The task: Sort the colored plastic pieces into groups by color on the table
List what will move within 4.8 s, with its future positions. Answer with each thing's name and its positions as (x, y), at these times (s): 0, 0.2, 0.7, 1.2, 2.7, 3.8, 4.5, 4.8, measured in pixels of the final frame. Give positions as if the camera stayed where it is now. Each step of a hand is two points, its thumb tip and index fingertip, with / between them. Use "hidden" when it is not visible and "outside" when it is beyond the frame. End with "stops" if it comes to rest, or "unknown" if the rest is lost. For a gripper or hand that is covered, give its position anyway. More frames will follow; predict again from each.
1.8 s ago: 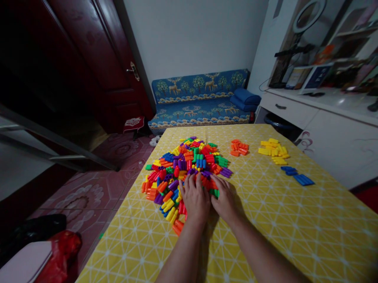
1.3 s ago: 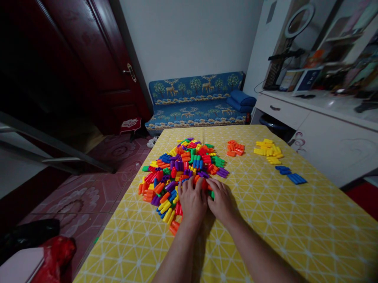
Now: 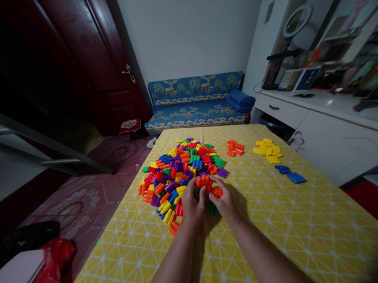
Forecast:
orange plastic piece: (204, 182) (202, 182) (206, 182) (224, 176) (214, 188) (240, 147) (239, 146) hidden
orange plastic piece: (217, 192) (217, 193) (221, 191) (227, 190) (219, 193) (224, 198) (235, 182) (223, 148)
left hand: (202, 187)/(198, 179) (201, 187)/(197, 179) (203, 187)/(202, 180) (202, 188)/(206, 181) (207, 206)/(211, 191) (203, 194)/(207, 180) (204, 192)/(201, 178) (205, 191)/(202, 180)
right hand: (209, 191)/(208, 177) (206, 191)/(207, 175) (211, 186)/(212, 180) (228, 177)/(224, 180) (216, 192)/(210, 182) (237, 153)/(237, 146) (232, 176)/(235, 174) (228, 160)/(231, 158)

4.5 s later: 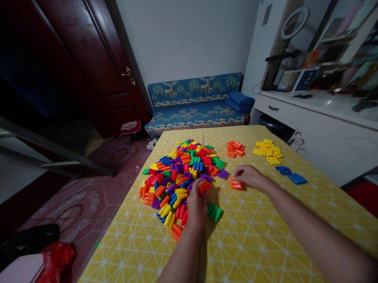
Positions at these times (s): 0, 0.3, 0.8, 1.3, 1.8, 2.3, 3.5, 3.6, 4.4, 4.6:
purple plastic piece: (223, 175) (223, 175) (223, 175) (223, 175) (224, 180) (228, 181) (243, 173) (244, 166) stops
green plastic piece: (215, 212) (215, 212) (215, 212) (215, 212) (215, 212) (210, 205) (195, 187) (196, 186) (210, 187) (212, 188)
orange plastic piece: (236, 184) (223, 150) stops
orange plastic piece: (204, 188) (204, 188) (225, 167) (233, 150) hidden hidden hidden hidden hidden hidden
left hand: (205, 194)/(202, 180) (206, 193)/(203, 181) (210, 195)/(207, 181) (206, 193)/(209, 186) (214, 198)/(214, 195) (213, 210)/(216, 197) (197, 187)/(193, 177) (197, 187)/(193, 177) (206, 193)/(205, 180) (202, 191)/(205, 186)
right hand: (233, 177)/(236, 175) (229, 161)/(231, 160) (224, 169)/(224, 166) (222, 187)/(219, 176) (223, 182)/(221, 178) (230, 176)/(227, 174) (243, 178)/(243, 178) (240, 178)/(241, 176) (211, 192)/(206, 182) (214, 189)/(212, 181)

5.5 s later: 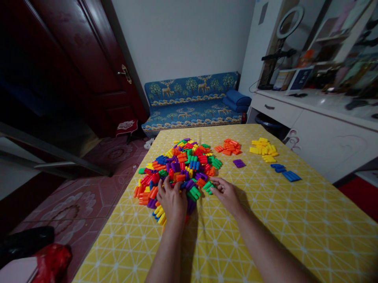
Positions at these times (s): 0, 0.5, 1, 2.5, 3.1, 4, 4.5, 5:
green plastic piece: (209, 187) (255, 170) (293, 179) (291, 180) (269, 184) (250, 189) stops
blue plastic piece: hidden (223, 202) (209, 191) (280, 174) stops
wide blue plastic piece: (291, 176) (291, 176) (291, 176) (300, 174) stops
orange plastic piece: (201, 183) (201, 183) (201, 183) (201, 183) (201, 183) (204, 185) (205, 185) (212, 173)
left hand: (182, 189)/(181, 183) (224, 205)/(224, 203) (210, 193)/(210, 190) (208, 193)/(210, 187) (208, 194)/(212, 189) (195, 196)/(195, 180) (196, 189)/(195, 180) (201, 186)/(195, 180)
right hand: (211, 189)/(210, 181) (256, 171)/(259, 170) (264, 172)/(277, 170) (283, 181)/(290, 174) (267, 185)/(269, 183) (206, 194)/(195, 179) (204, 189)/(203, 181) (202, 189)/(201, 183)

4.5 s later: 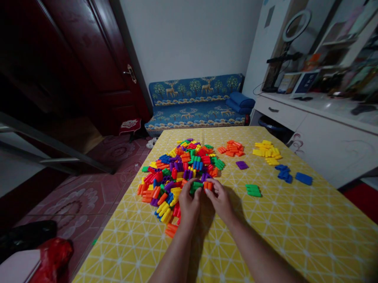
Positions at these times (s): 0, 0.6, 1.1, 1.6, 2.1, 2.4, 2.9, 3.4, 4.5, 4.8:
orange plastic piece: (208, 186) (215, 174) (221, 164) (230, 153) hidden hidden hidden hidden hidden hidden
purple plastic piece: hidden (208, 183) (204, 179) (206, 181) (240, 172) (258, 167) stops
green plastic piece: (196, 187) (198, 186) (194, 185) (195, 185) (195, 184) (198, 181) (209, 187) (247, 183) stops
left hand: (199, 189)/(197, 180) (204, 186)/(198, 180) (200, 184)/(193, 182) (199, 184)/(195, 180) (199, 183)/(194, 175) (198, 184)/(193, 174) (208, 192)/(208, 180) (206, 193)/(210, 185) (173, 237)/(165, 199) (195, 204)/(190, 182)
right hand: (207, 189)/(206, 181) (205, 189)/(204, 183) (217, 165)/(217, 162) (206, 180)/(206, 176) unknown

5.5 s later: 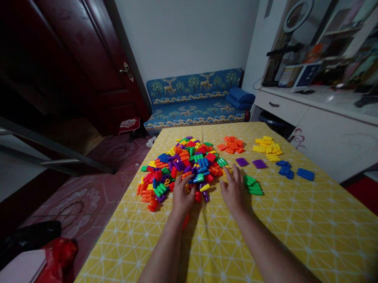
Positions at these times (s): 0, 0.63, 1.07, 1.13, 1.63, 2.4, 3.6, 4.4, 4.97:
green plastic piece: (255, 189) (255, 189) (255, 189) (255, 189) (255, 189) hidden (266, 200) stops
green plastic piece: (249, 181) (249, 181) (249, 181) (249, 181) (249, 181) hidden (257, 191) stops
yellow plastic piece: (227, 170) (223, 181) (224, 178) (231, 173) (265, 154) (267, 151) hidden hidden hidden
blue plastic piece: hidden hidden hidden hidden hidden hidden hidden (208, 192) (220, 187)
left hand: (193, 186)/(194, 175) (215, 209)/(219, 192) (208, 199)/(212, 186) (208, 199)/(211, 186) (207, 197)/(211, 185) (207, 197)/(211, 185) (191, 190)/(190, 179) (189, 188)/(193, 188) (195, 199)/(203, 190)
right hand: (224, 180)/(222, 168) (227, 177)/(226, 174) (230, 175)/(229, 170) (237, 170)/(236, 166) (259, 154)/(262, 147) unknown

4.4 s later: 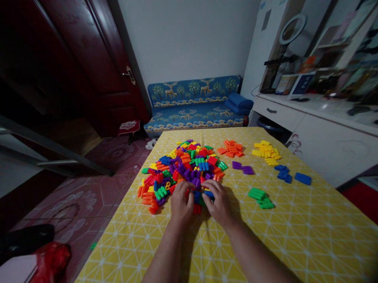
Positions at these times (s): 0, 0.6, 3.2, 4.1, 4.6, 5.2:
green plastic piece: hidden (201, 197) (212, 184) (212, 182) (202, 188) (247, 184)
blue plastic piece: (209, 195) (220, 190) (219, 192) (216, 195) (215, 199) (212, 200)
left hand: (190, 191)/(194, 191) (196, 202)/(204, 193) unknown
right hand: (206, 194)/(200, 186) (217, 186)/(213, 184) (218, 182)/(216, 180) (216, 183)/(215, 181) (208, 192)/(205, 186) (248, 181)/(246, 180)

